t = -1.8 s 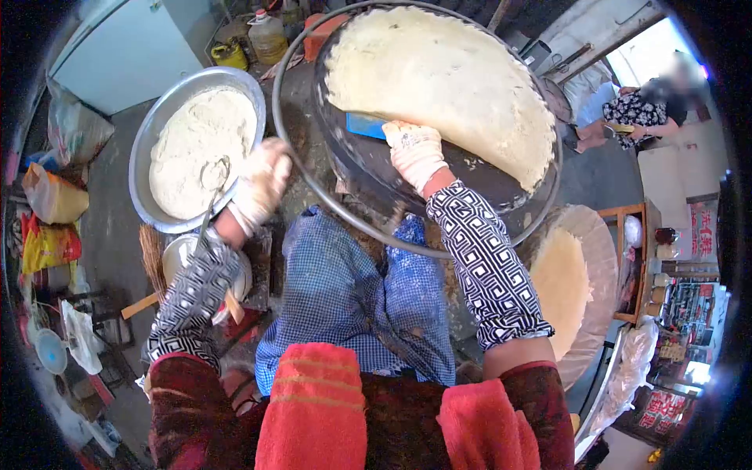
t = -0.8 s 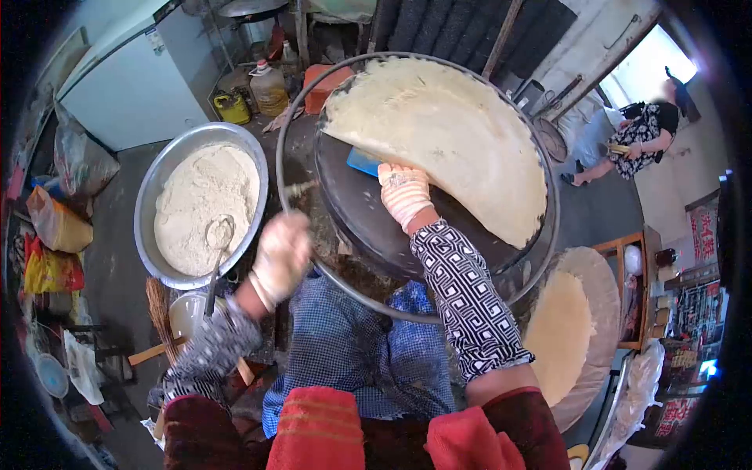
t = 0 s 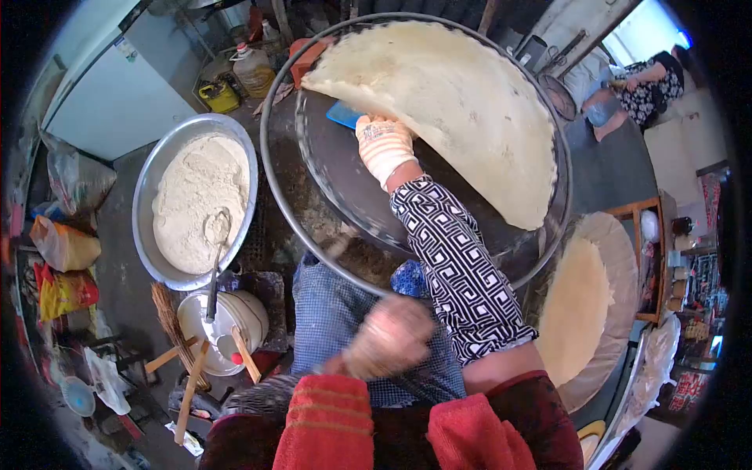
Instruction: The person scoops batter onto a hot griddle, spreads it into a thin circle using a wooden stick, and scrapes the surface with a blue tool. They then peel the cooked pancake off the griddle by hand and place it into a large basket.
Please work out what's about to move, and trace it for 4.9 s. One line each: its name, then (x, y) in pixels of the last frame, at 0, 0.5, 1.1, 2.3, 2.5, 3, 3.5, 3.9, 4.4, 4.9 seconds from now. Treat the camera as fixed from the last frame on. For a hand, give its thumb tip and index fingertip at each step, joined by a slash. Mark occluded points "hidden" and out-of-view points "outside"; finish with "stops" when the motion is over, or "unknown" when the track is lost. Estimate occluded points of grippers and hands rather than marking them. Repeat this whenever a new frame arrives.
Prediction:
blue plastic scraper: (345, 115) (351, 111) (364, 106) (476, 258) (488, 278) (412, 247) (401, 209) (540, 182) (481, 431) (494, 426)
large thin cooked pancake: (447, 103) (455, 108) (459, 117) (448, 130) (432, 156) (437, 158) (459, 125) (455, 114) (437, 155) (409, 194)
round rotating griddle with metal ring: (425, 139) (424, 145) (415, 160) stops
left hand: (425, 352)/(426, 335) (355, 298)/(351, 287) (346, 343)/(338, 315) (349, 362)/(338, 335) (337, 345)/(327, 321) (352, 263)/(352, 202) (452, 173)/(451, 172) (503, 202)/(511, 166) (346, 178)/(344, 138) (367, 231)/(356, 192)
right hand: (368, 132)/(371, 127) (373, 131)/(374, 126) (380, 126)/(381, 112) (495, 190)/(498, 171) (508, 303)/(508, 288) (442, 269)/(442, 258) (426, 224)/(424, 210) (509, 161)/(506, 164) (474, 446)/(483, 440) (487, 429)/(496, 437)

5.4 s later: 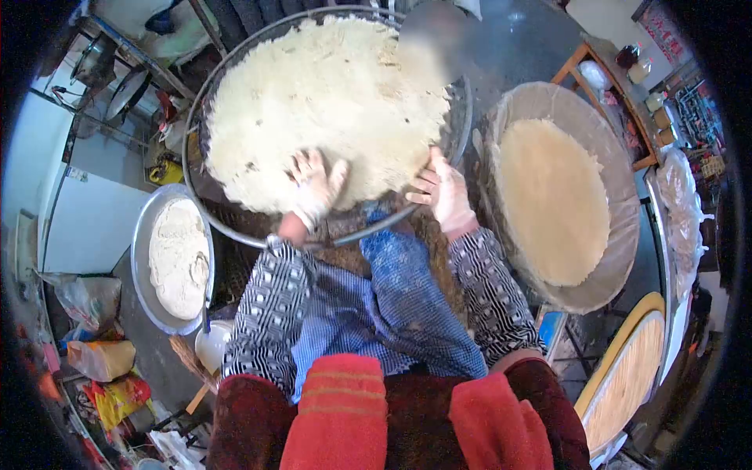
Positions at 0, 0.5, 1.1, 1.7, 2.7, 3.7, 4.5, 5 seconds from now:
large thin cooked pancake: (327, 108) (472, 144) (564, 164) (558, 202) (545, 211) stops
round rotating griddle with metal ring: (327, 115) (313, 110) (318, 114) (323, 106) (308, 109) stops
long wooden spreading stick: hidden hidden hidden hidden (228, 368) (404, 208) (453, 211) (457, 229)
metal ladle with blue handle: (203, 294) (203, 294) (203, 294) (203, 294) (203, 294) (205, 284) (197, 251) (215, 287)
left hand: (344, 167)/(312, 150) (292, 252)/(283, 241) (248, 244)/(244, 231) (314, 254)/(302, 254) (284, 417)/(279, 411) (206, 301)/(206, 300) (193, 283)/(188, 270) (209, 300)/(217, 305)
right hand: (438, 154)/(426, 161) (593, 116)/(591, 116) (555, 181)/(557, 181) (518, 248)/(525, 248) (242, 365)/(243, 351) (389, 263)/(393, 262) (432, 280)/(431, 282) (424, 300)/(428, 291)

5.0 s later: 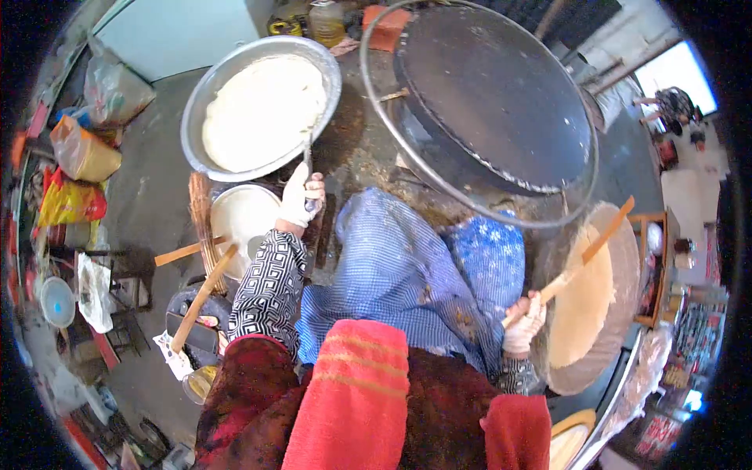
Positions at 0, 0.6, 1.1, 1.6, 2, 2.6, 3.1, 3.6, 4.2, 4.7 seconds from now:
long wooden spreading stick: (572, 264) (555, 135) (554, 140) (565, 147) (512, 156) (522, 139) (535, 151) (541, 149) (545, 145) (550, 145)
metal ladle with blue handle: (308, 159) (247, 162) (438, 119) (470, 117) (265, 144) (268, 160) stops
left hand: (303, 166)/(310, 178) (257, 182)/(265, 186) (434, 182)/(448, 151) (452, 167)/(476, 142) (283, 185)/(273, 170) (336, 186)/(327, 158) (475, 230)/(475, 198) (472, 228)/(474, 199) (509, 235)/(498, 211) (509, 236)/(492, 210)
right hand: (527, 297)/(531, 293) (514, 207)/(513, 209) (512, 199)/(514, 204) (522, 201)/(524, 200) (518, 226)/(517, 229) (521, 206)/(523, 213) (534, 210)/(538, 217) (541, 211)/(546, 218) (552, 208)/(555, 215) (554, 208)/(560, 214)

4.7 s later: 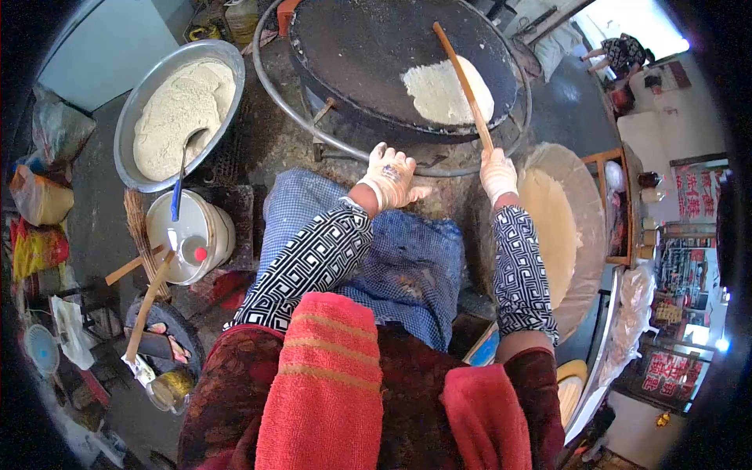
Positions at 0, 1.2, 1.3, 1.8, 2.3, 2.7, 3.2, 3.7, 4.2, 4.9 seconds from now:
round rotating griddle with metal ring: (402, 61) (435, 53) (429, 52) (417, 52) (425, 52) (427, 62) (423, 60) (413, 56) stops
long wooden spreading stick: (464, 88) (467, 87) (454, 91) (468, 89) (454, 97) (479, 109) (458, 96) (441, 91) (459, 93) (450, 89)
left hand: (427, 193)/(405, 168) (427, 188)/(413, 159) (420, 191)/(406, 157) (384, 177)/(372, 145) (353, 160)/(345, 132) (323, 149)/(317, 125) (353, 175)/(346, 145) (323, 149)/(314, 127) (379, 187)/(373, 158) (344, 169)/(336, 143)
right hand: (482, 155)/(491, 160) (480, 155)/(485, 162) (482, 155)/(486, 163) (479, 152)/(486, 159) (477, 168)/(483, 169) (479, 171)/(481, 172) (475, 161)/(480, 166) (471, 164)/(478, 169) (477, 158)/(484, 163) (468, 160)/(476, 165)

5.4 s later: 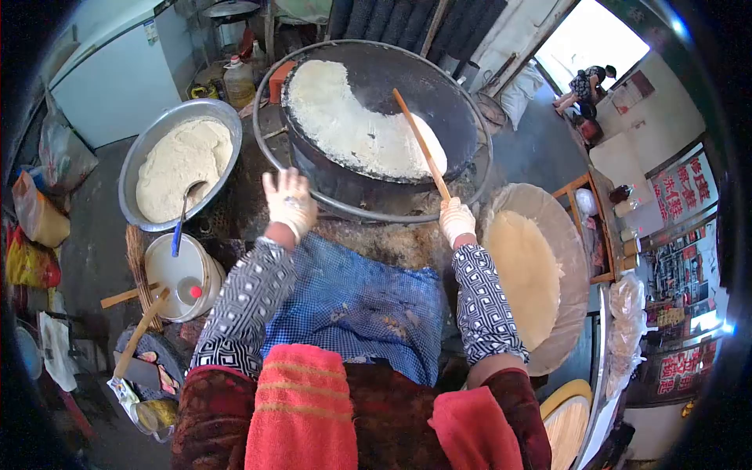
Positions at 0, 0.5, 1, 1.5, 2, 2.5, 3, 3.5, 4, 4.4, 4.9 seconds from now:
long wooden spreading stick: (422, 145) (416, 148) (424, 142) (425, 144) (410, 146) (430, 145) (430, 146) (401, 150) (431, 144) stops
left hand: (315, 201)/(304, 177) (330, 223)/(321, 193) (307, 201)/(299, 181) (341, 224)/(333, 199) (323, 217)/(312, 190) (297, 194)/(287, 173) (340, 235)/(334, 204) (320, 216)/(313, 192) (298, 195)/(289, 176) (342, 230)/(332, 202) (317, 214)/(309, 189)

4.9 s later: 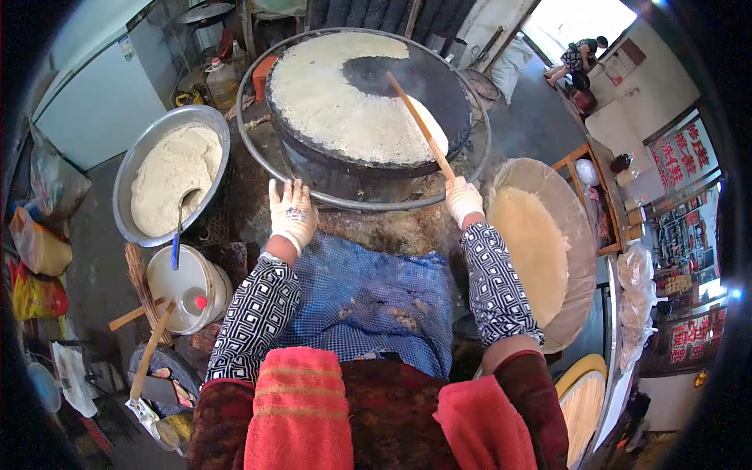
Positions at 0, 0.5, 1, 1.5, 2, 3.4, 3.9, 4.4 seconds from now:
round rotating griddle with metal ring: (369, 100) (382, 97) (376, 99) (376, 99) (381, 100) (380, 113) stops
long wooden spreading stick: (421, 127) (414, 135) (399, 126) (427, 130) (408, 133) (422, 138) (417, 142) (414, 139)
left hand: (313, 210)/(302, 185) (314, 204)/(299, 179) (327, 220)/(317, 190) (306, 201)/(295, 181) (316, 204)/(306, 179) (349, 235)/(336, 208) (324, 223)/(312, 199) (311, 212)/(298, 190)

